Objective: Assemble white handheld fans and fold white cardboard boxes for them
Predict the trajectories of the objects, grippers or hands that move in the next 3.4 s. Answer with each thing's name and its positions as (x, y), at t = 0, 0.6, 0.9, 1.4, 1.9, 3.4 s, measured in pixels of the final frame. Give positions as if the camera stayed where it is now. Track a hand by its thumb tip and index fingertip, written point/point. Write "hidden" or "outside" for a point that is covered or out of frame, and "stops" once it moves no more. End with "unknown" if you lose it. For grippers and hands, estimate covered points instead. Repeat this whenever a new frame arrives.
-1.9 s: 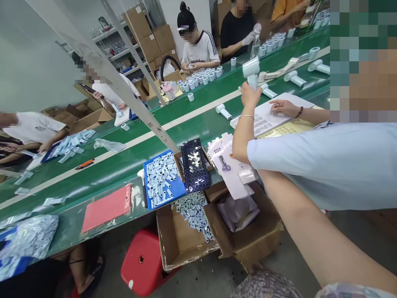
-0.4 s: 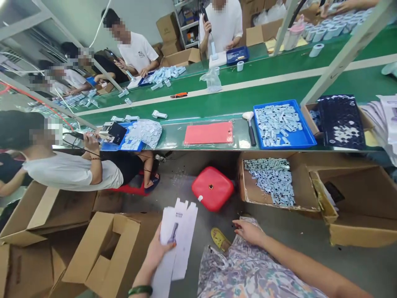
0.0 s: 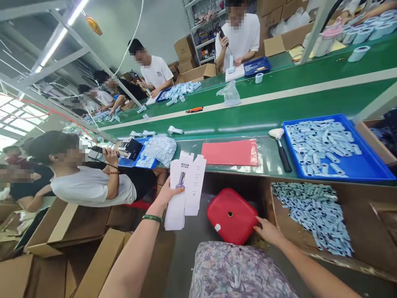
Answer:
stack of flat white cardboard boxes: (185, 189) (182, 149) (182, 148) (178, 148) stops
red plastic stool: (231, 216) (231, 216) (229, 215) (217, 200) (199, 174) hidden
left hand: (186, 189)/(180, 176) (184, 158)/(181, 148) (186, 166)/(180, 153) (183, 163)/(177, 153) (180, 160)/(178, 161) (179, 165)/(179, 168)
right hand: (255, 226)/(252, 218) (235, 201)/(241, 199) (233, 198)/(237, 198) (220, 196)/(222, 194) (186, 153)/(190, 150) (191, 156)/(195, 154)

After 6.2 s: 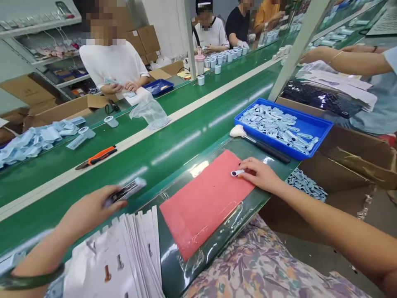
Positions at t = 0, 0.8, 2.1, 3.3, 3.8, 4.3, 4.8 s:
white handheld fan: hidden (205, 190) (206, 198) (192, 131) stops
white handheld fan: outside outside hidden hidden (211, 187) (201, 190) (204, 192)
small fan cover with black dot: (238, 173) (214, 186) (217, 189) hidden hidden hidden hidden
small fan cover with black dot: hidden hidden hidden hidden (231, 164) (209, 188) (213, 190)
right hand: (239, 172)/(237, 172) (218, 186)/(214, 188) (226, 186)/(214, 174) unknown

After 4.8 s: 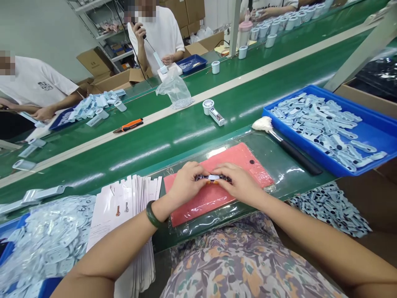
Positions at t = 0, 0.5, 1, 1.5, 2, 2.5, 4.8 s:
white handheld fan: (210, 178) (200, 178) (199, 175) (206, 176) (214, 184) (212, 188) (212, 115)
white handheld fan: (43, 194) (43, 194) (43, 194) (43, 194) (43, 194) (43, 194) (89, 157)
small fan cover with black dot: (213, 177) (209, 175) (206, 170) (210, 174) (218, 181) (215, 186) hidden
left hand: (206, 180)/(208, 179) (200, 181)/(204, 168) (200, 176)/(204, 169) (209, 178)/(210, 175) (208, 187)/(210, 184) (210, 192)/(212, 185) (99, 161)/(94, 162)
right hand: (216, 179)/(210, 177) (207, 179)/(205, 175) (203, 169)/(198, 167) (215, 175)/(205, 163) (217, 184)/(209, 174) (216, 190)/(207, 179) unknown

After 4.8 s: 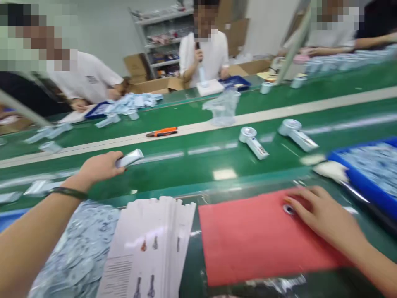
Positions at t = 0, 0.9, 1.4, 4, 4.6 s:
white handheld fan: (126, 160) (330, 248) (322, 258) (274, 134) (274, 134)
white handheld fan: (42, 188) (42, 188) (42, 188) (239, 189) (255, 206)
small fan cover with black dot: hidden (273, 221) (280, 236) hidden hidden
small fan cover with black dot: hidden hidden hidden (288, 200) (271, 210)
left hand: (131, 164)/(125, 163) (273, 224)/(272, 223) (271, 246)/(279, 237) (259, 199)/(254, 188) (276, 217)/(272, 209)

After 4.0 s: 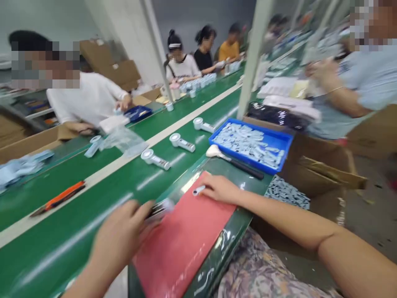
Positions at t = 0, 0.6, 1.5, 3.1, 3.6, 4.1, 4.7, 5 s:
white handheld fan: (155, 212) (181, 213) (194, 222) (161, 155) stops
white handheld fan: hidden hidden hidden hidden outside (135, 226) (193, 212) (200, 212)
small fan cover with black dot: (199, 190) (188, 208) (196, 219) hidden hidden hidden hidden hidden
small fan cover with black dot: hidden hidden hidden hidden (192, 196) (200, 195) (203, 191) (200, 198)
left hand: (165, 211)/(162, 203) (188, 212)/(187, 207) (188, 227)/(191, 219) outside unknown
right hand: (204, 191)/(198, 190) (191, 210)/(189, 210) (197, 224)/(186, 217) unknown

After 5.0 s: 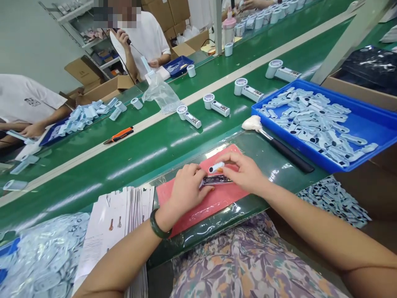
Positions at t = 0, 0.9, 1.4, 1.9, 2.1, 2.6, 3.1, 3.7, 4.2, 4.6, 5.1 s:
white handheld fan: (213, 180) (216, 190) (213, 189) (212, 191) (214, 191) (212, 191) (212, 191) (216, 194) (218, 188) (178, 122) (171, 129)
small fan cover with black dot: (216, 167) (218, 185) (218, 187) (214, 187) (216, 185) (218, 185) (218, 185) (218, 192) (218, 188) hidden hidden
left hand: (211, 187)/(205, 178) (210, 193)/(212, 190) (211, 193)/(215, 188) (209, 189)/(216, 184) (208, 189)/(215, 184) (208, 188)/(216, 185) (209, 190)/(215, 186) (213, 201)/(215, 190) (210, 197)/(212, 189) (174, 121)/(180, 121) (114, 228)/(105, 214)
right hand: (219, 168)/(214, 165) (218, 190)/(208, 182) (217, 190)/(207, 183) (218, 183)/(208, 181) (217, 190)/(208, 182) (222, 191)/(211, 182) (220, 193)/(210, 183) (223, 198)/(210, 189) (221, 195)/(210, 181) (226, 180)/(218, 169) (191, 199)/(185, 197)

